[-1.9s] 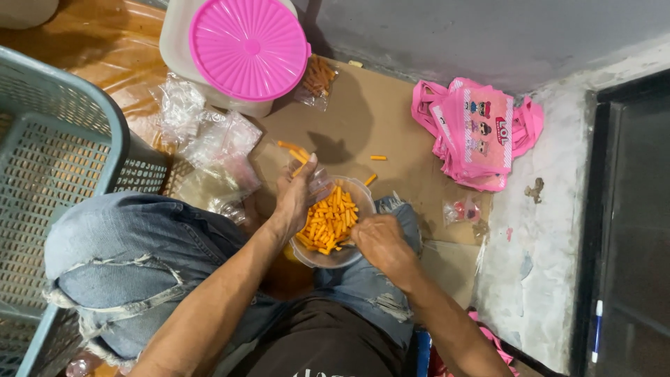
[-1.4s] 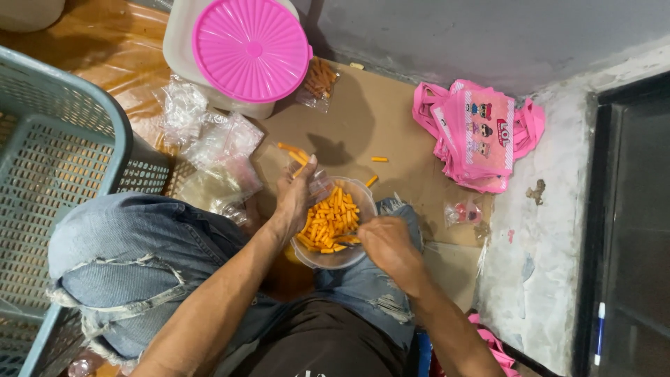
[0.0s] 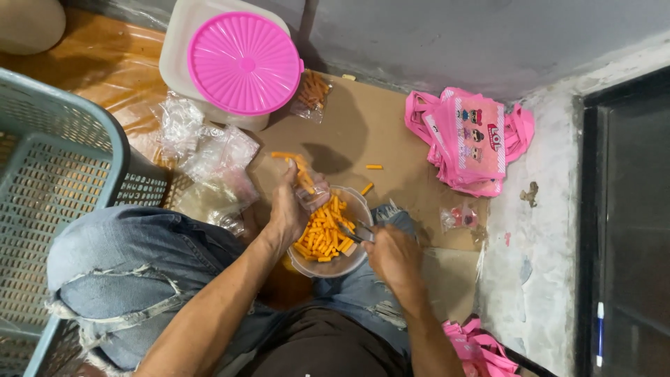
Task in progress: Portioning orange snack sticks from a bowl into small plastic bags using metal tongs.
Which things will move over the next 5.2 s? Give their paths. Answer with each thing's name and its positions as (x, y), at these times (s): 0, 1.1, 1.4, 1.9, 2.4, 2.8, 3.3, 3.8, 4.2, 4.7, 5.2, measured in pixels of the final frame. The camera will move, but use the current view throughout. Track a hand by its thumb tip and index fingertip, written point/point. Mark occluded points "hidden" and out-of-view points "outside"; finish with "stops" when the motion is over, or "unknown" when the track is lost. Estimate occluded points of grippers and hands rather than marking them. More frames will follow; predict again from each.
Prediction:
metal tongs with black tips: (358, 232) (359, 234) (353, 249) (366, 237) (350, 225) (349, 232) (322, 253) (361, 224) (350, 219) (341, 228) (350, 225)
left hand: (292, 160)/(302, 169) (302, 171)/(306, 173) (303, 171)/(303, 172) (304, 171)/(309, 176) (305, 171)/(327, 184) (296, 164)/(303, 167) (299, 162)/(299, 169) (302, 168)/(303, 174) (301, 166)/(309, 171) (296, 163)/(296, 170) (306, 168)/(306, 177)
right hand: (364, 245)/(372, 237) (366, 252)/(379, 240) (359, 259)/(372, 262) (381, 254)/(388, 236) (360, 244)/(367, 228) (360, 260)/(369, 235) (333, 261)/(343, 258) (374, 240)/(370, 228) (361, 244)/(373, 222) (351, 241)/(359, 245) (364, 243)/(367, 230)

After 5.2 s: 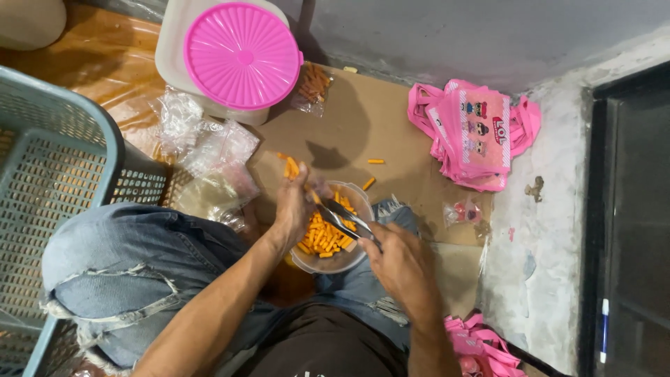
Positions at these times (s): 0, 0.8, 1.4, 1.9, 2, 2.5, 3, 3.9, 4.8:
metal tongs with black tips: (349, 221) (353, 225) (352, 215) (364, 237) (359, 235) (363, 231) (359, 231) (349, 219) (346, 236)
left hand: (304, 163)/(305, 171) (295, 160)/(296, 165) (308, 164)/(297, 171) (302, 170)/(304, 177) (301, 171)/(301, 178) (296, 173)/(295, 180) (296, 174)/(292, 180) (312, 169)/(313, 172) (301, 161)/(303, 169)
right hand: (362, 239)/(366, 226) (361, 235)/(369, 233) (365, 234)/(370, 217) (371, 248)/(382, 245) (366, 247)/(377, 252) (368, 242)/(380, 248) (367, 243)/(379, 251) (358, 238)/(371, 215) (359, 244)/(364, 240)

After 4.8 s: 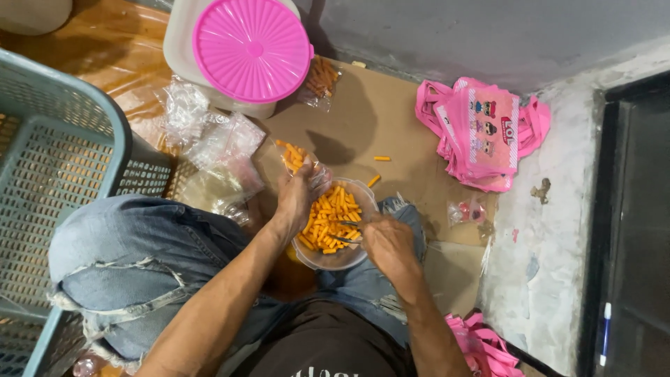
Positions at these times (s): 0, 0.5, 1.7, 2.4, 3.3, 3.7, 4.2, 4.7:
metal tongs with black tips: (351, 232) (351, 232) (347, 238) (354, 210) (346, 237) (383, 262) stops
small clear plastic bag: (300, 165) (301, 165) (297, 165) (307, 168) (316, 169) (335, 176) (372, 216) (373, 228)
left hand: (308, 155)/(310, 164) (309, 158)/(310, 164) (305, 158)/(303, 162) (321, 162)/(320, 165) (317, 160)/(327, 166) (332, 174)/(346, 180) (337, 188)/(361, 187) (389, 219)/(392, 211)
right hand: (364, 240)/(368, 237) (360, 236)/(361, 235) (366, 240)/(362, 244) (370, 235)/(368, 217) (341, 254)/(362, 218) (349, 207)/(352, 208) (428, 212)/(430, 215) (407, 217)/(417, 207)

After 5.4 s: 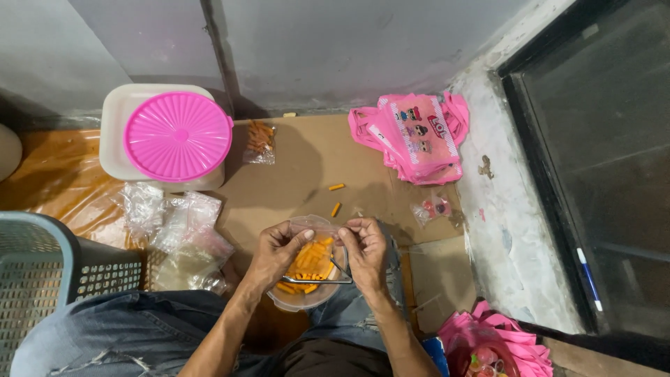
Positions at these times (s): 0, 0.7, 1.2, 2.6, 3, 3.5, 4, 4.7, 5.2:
small clear plastic bag: (316, 251) (316, 253) (316, 254) (308, 252) (306, 251) (313, 255) (309, 254) (310, 257) (269, 162)
left hand: (318, 233)/(315, 234) (315, 237)/(306, 214) (316, 237)/(306, 214) (297, 234)/(290, 212) (290, 227)/(288, 223) (312, 245)/(309, 225) (292, 226)/(290, 216) (279, 227)/(279, 214) (290, 217)/(280, 196)
right hand: (343, 231)/(349, 223) (342, 232)/(349, 226) (330, 234)/(342, 228) (330, 240)/(344, 237) (334, 240)/(345, 238) (319, 244)/(330, 233) (336, 238)/(346, 233) (301, 246)/(303, 233) (279, 198)/(268, 192)

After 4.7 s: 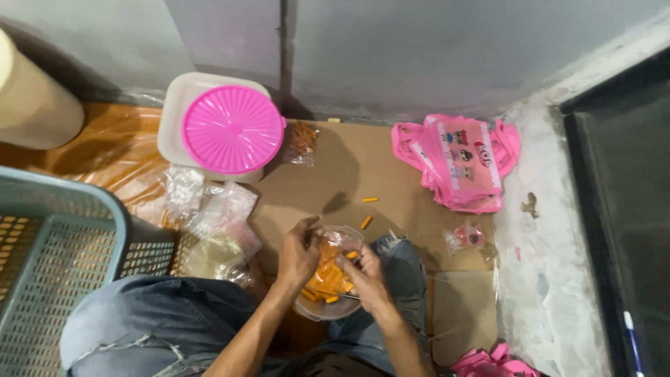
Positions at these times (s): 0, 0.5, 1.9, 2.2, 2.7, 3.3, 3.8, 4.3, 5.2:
metal tongs with black tips: (335, 293) (335, 293) (335, 293) (335, 293) (335, 293) (335, 293) (341, 281) (369, 276) (349, 262)
small clear plastic bag: (333, 264) (309, 162) stops
small clear plastic bag: hidden hidden hidden (211, 262) (263, 214) (334, 235) (322, 237) (295, 233) (315, 224)
left hand: (319, 235)/(320, 221) (342, 233)/(335, 209) (328, 228)/(323, 207) (328, 230)/(324, 210) (314, 218)/(306, 204) (334, 230)/(334, 221) (328, 233)/(313, 229) (313, 224)/(298, 227) (340, 243)/(331, 229)
right hand: (337, 257)/(340, 245) (320, 205)/(310, 196) (224, 233)/(227, 230) (220, 240)/(223, 237) (260, 206)/(269, 203) (343, 231)/(353, 225) (336, 304)/(346, 270) (371, 305)/(381, 283) (348, 286)/(353, 259)

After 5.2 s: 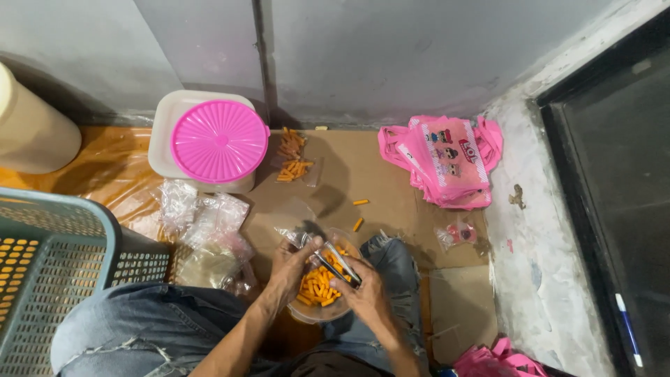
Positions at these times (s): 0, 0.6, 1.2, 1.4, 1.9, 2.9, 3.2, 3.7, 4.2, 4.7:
metal tongs with black tips: (333, 260) (341, 269) (334, 257) (340, 263) (328, 259) (323, 257) (314, 252) (320, 252) (307, 251) (320, 266)
small clear plastic bag: (296, 224) (266, 228) (266, 232) (261, 231) (265, 234) (260, 229) (265, 230) (265, 229) (284, 235) (260, 228)
left hand: (321, 240)/(313, 228) (277, 216)/(278, 219) (272, 213)/(273, 222) (261, 211)/(274, 222) (261, 210)/(281, 223) (259, 210)/(263, 216) (264, 209)/(270, 217) (264, 209)/(268, 216) (289, 223)/(295, 228) (254, 213)/(263, 220)
right hand: (332, 282)/(337, 257) (357, 287)/(360, 269) (354, 269)/(356, 265) (359, 280)/(358, 266) (349, 267)/(345, 263) (345, 280)/(343, 251) (332, 256)/(327, 245) (344, 255)/(339, 250) (325, 272)/(325, 236) (330, 293)/(340, 262)

